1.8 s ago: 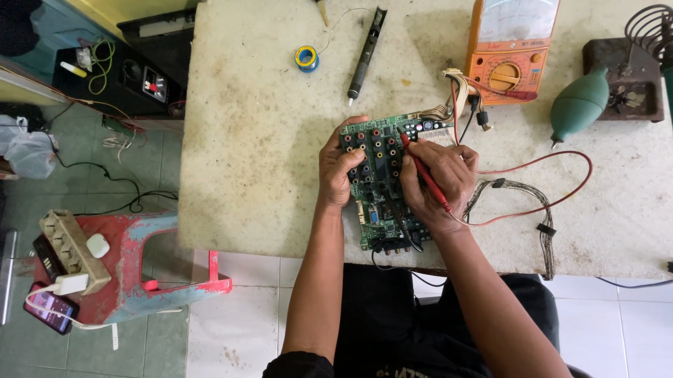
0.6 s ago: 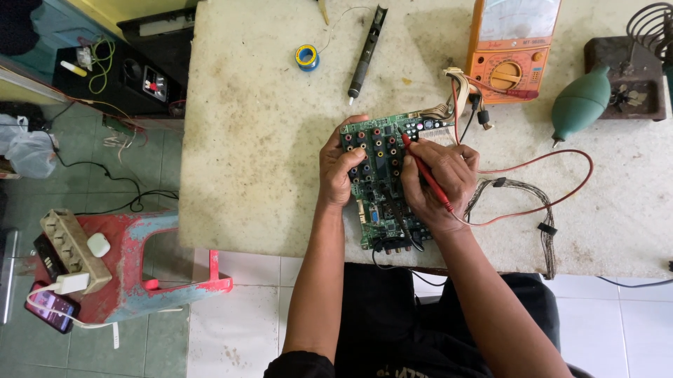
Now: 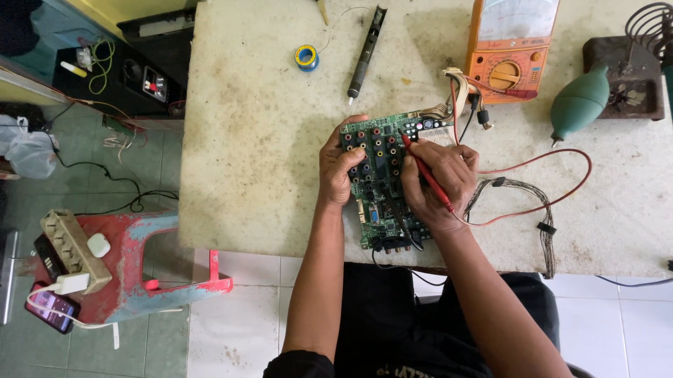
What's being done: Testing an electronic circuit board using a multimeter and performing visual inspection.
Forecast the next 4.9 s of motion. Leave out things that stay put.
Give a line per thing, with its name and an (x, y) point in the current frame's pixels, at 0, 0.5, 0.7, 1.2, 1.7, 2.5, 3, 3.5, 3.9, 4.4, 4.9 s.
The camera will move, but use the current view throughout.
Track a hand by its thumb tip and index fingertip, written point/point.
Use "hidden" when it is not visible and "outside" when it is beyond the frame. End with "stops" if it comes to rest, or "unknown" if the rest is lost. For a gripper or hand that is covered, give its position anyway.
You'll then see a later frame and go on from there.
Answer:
green circuit board: (391, 184) (391, 184) (391, 184) (391, 184) (391, 184) (401, 179) stops
red multimeter probe: (425, 172) (425, 172) (425, 172) (425, 175) (426, 175) (550, 162) (543, 144) (537, 142) (538, 142) (537, 143) (544, 156)
right hand: (408, 158)/(409, 148) (407, 156)/(408, 147) (407, 156)/(408, 147) (408, 158)/(409, 149) (408, 158)/(409, 149) (541, 142)/(539, 122) (538, 136)/(525, 139) (524, 132)/(518, 140) (525, 132)/(517, 138) (525, 132)/(519, 138) (532, 146)/(529, 141)

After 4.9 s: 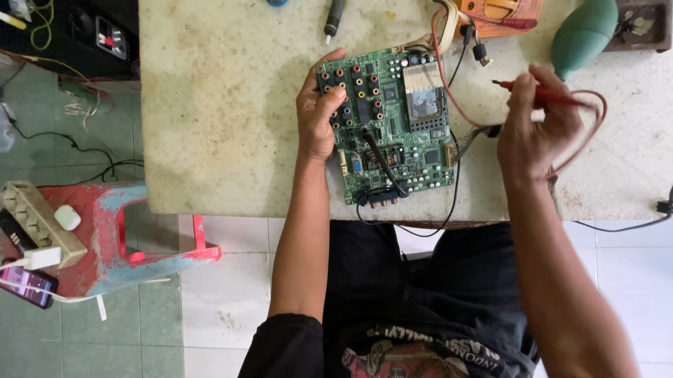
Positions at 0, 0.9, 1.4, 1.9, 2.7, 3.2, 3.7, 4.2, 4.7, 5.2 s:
red multimeter probe: (538, 92) (431, 176) (424, 174) stops
right hand: (525, 81)/(523, 76) (421, 167)/(421, 155) (415, 164)/(415, 152) (413, 163)/(414, 150) stops

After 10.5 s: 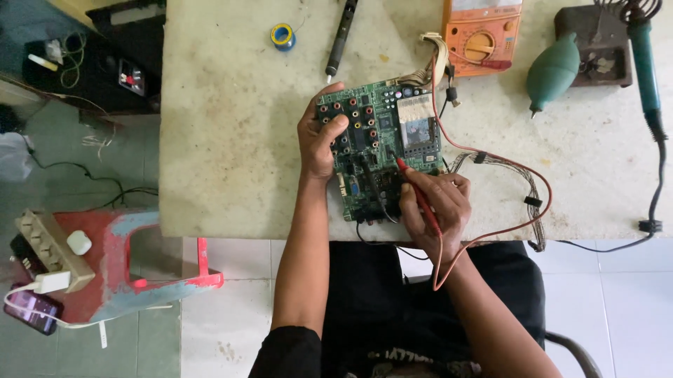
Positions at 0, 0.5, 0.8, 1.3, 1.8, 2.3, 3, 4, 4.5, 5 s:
green circuit board: (381, 149) (380, 93) (376, 88) stops
red multimeter probe: (417, 193) (418, 133) stops
left hand: (345, 116)/(337, 83) (344, 58)/(334, 25) (344, 57)/(339, 24) (342, 60)/(336, 25) stops
right hand: (403, 186)/(406, 171) (404, 127)/(406, 111) stops

